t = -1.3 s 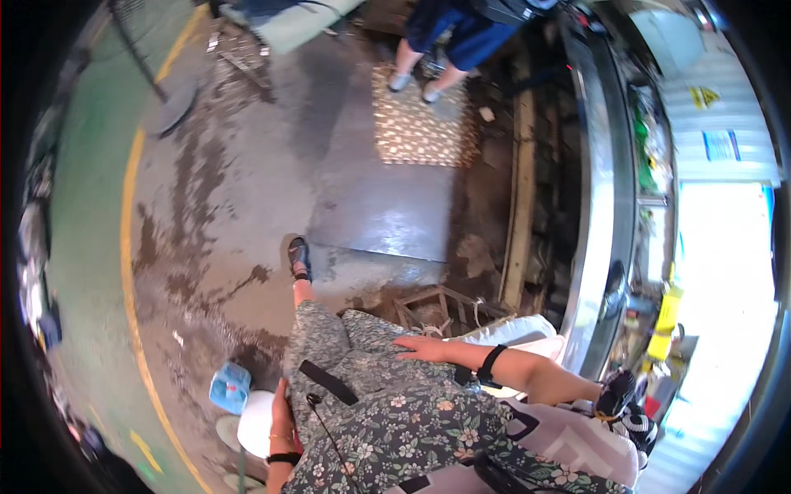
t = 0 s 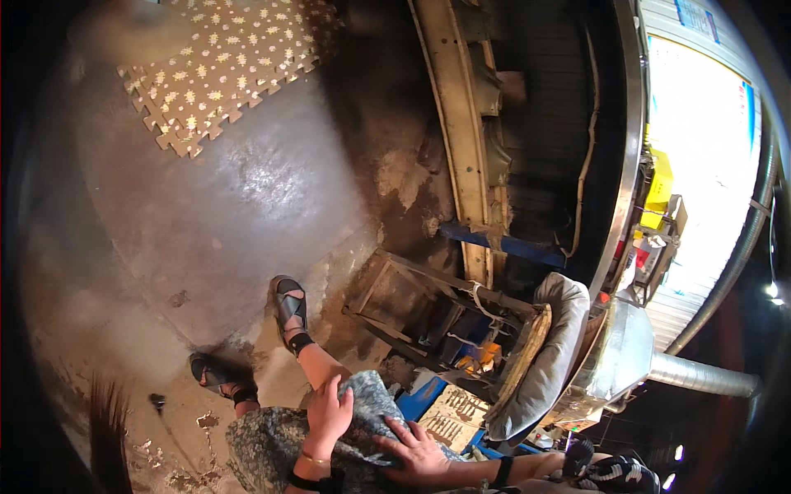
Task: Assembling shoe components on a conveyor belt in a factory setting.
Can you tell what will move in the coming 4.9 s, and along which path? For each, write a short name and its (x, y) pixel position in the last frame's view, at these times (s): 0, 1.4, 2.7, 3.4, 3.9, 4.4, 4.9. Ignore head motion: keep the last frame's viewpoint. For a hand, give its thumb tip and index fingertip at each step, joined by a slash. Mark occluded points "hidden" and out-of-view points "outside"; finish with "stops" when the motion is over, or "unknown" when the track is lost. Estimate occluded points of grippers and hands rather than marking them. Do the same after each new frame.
left hand: (353, 391)/(340, 377) (412, 287)/(390, 307) (341, 237)/(339, 241) (321, 171)/(334, 170) (313, 170)/(331, 165) (316, 169)/(328, 165) (320, 172)/(331, 169)
right hand: (386, 468)/(373, 439) (613, 176)/(621, 177) (655, 237)/(666, 236) (664, 242)/(673, 243) (671, 240)/(676, 242) (664, 247)/(666, 248) (651, 247)/(664, 247)

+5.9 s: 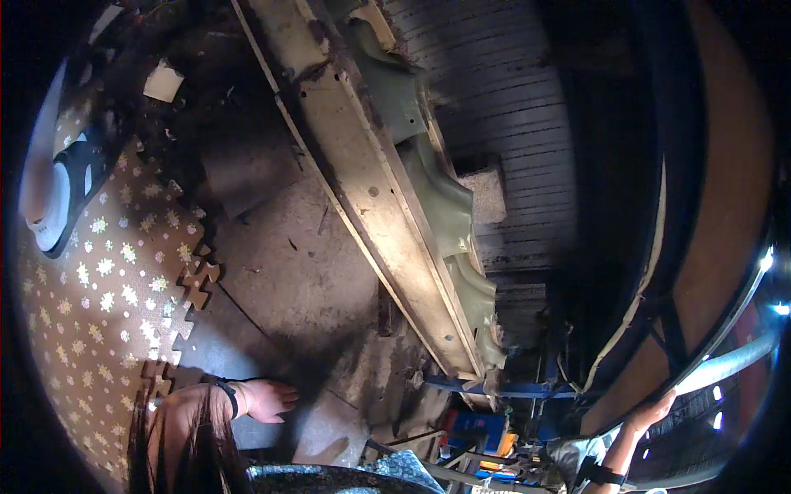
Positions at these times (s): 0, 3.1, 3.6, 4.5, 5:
left hand: (281, 421)/(293, 403) (173, 422)/(179, 394) (89, 303)/(64, 288) (91, 318)/(67, 302) unknown
right hand: (661, 395)/(673, 388) (647, 362)/(659, 354) (651, 379)/(654, 372) (652, 408)/(667, 403) (654, 407)/(670, 401)

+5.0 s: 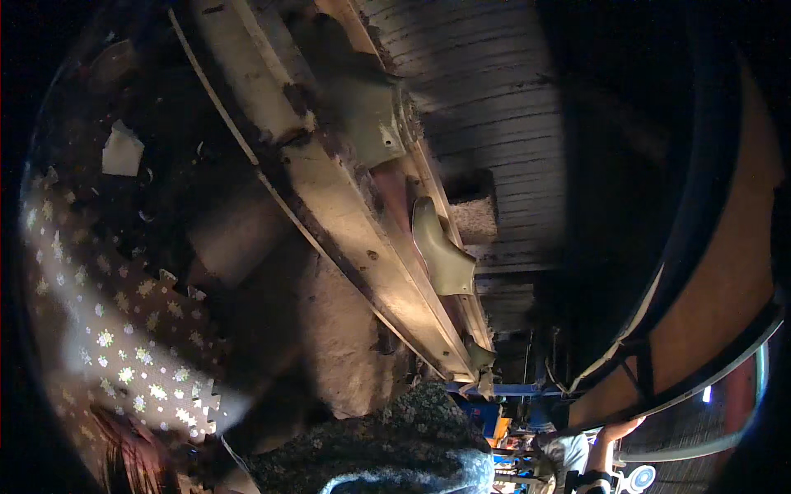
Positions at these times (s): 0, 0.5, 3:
right hand: (631, 411)/(645, 407) (627, 413)/(642, 409) (619, 397)/(619, 397)

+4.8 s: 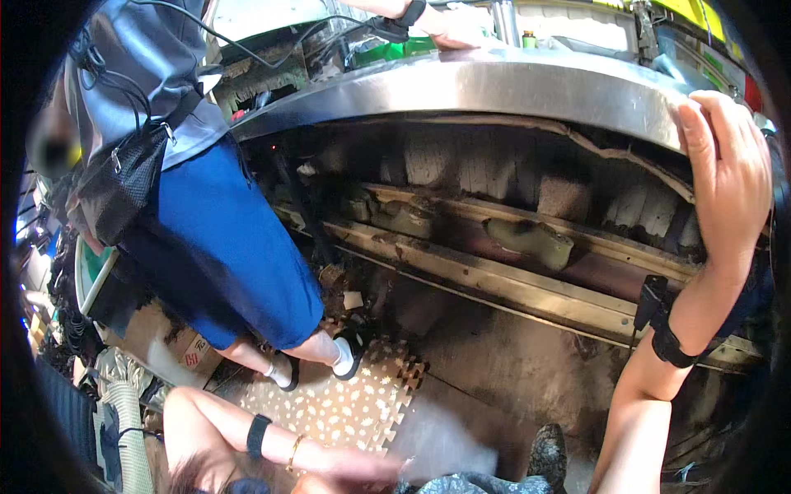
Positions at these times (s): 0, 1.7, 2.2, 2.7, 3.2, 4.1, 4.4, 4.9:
dark green conveyor belt: hidden hidden (502, 37) (502, 37) (502, 37) (501, 73) (501, 52) (500, 36)
left hand: outside/(406, 483) (453, 138)/(438, 88) (436, 113)/(415, 97) (494, 80)/(473, 71) (500, 101)/(473, 86) unknown

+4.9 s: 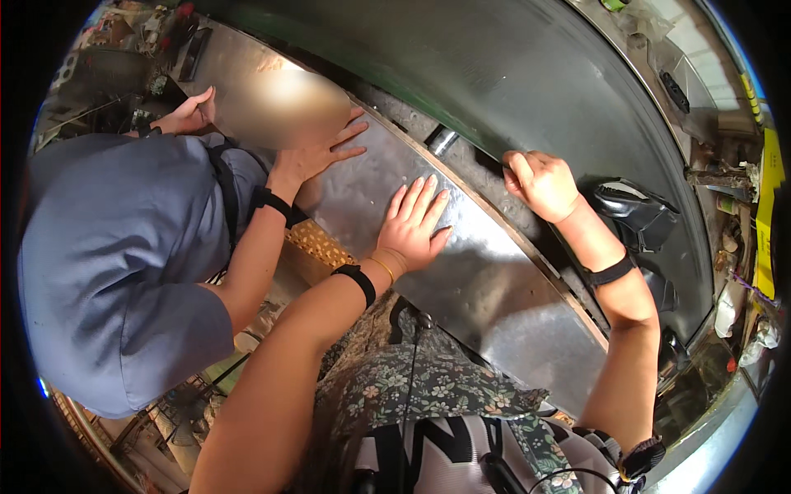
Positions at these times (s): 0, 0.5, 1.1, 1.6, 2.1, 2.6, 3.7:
dark green conveyor belt: (531, 99) (521, 95) (529, 80) (533, 82) (541, 84) (604, 333) (604, 333)
right hand: (512, 174)/(510, 161) (526, 177)/(513, 167) (552, 177)/(543, 174) (559, 185)/(553, 182) (562, 194)/(556, 189) (547, 225)/(536, 215) (514, 316)/(539, 301)

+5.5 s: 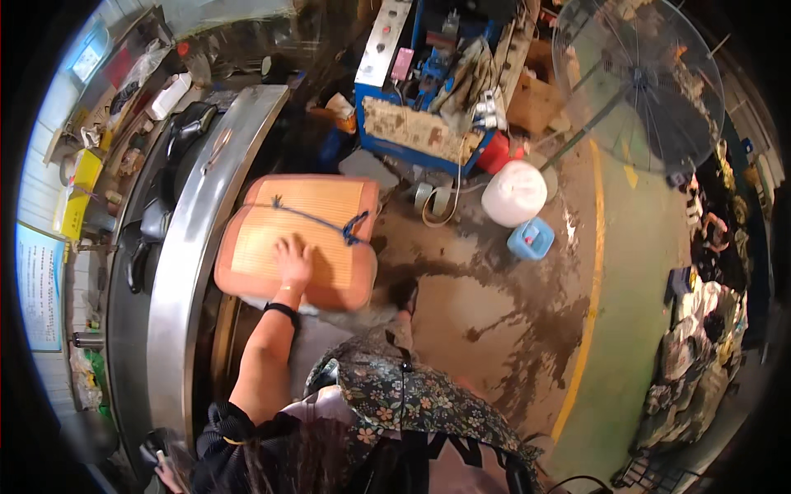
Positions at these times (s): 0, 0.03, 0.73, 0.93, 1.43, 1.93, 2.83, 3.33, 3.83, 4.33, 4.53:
black ankle boot on green last: hidden hidden (267, 69) (267, 69) (267, 69) (267, 69) (267, 69) (271, 68) (256, 66) (223, 99) (211, 117)
left hand: (312, 253)/(295, 237) (312, 249)/(292, 235) (313, 263)/(290, 255) (313, 262)/(291, 258) (328, 243)/(309, 260) (255, 197)/(253, 200) (247, 167)/(239, 156) (245, 176)/(239, 166) (246, 185)/(239, 170) (192, 106)/(212, 100) (198, 93)/(208, 89)
right hand: (439, 379)/(436, 372) (442, 374)/(439, 368) (444, 129)/(440, 131) (426, 114)/(428, 124) (421, 126)/(420, 131) (416, 118)/(416, 125) (451, 109)/(458, 101) (270, 85)/(294, 70) (284, 72)/(281, 76) (275, 107)/(268, 104) (236, 181)/(230, 135)

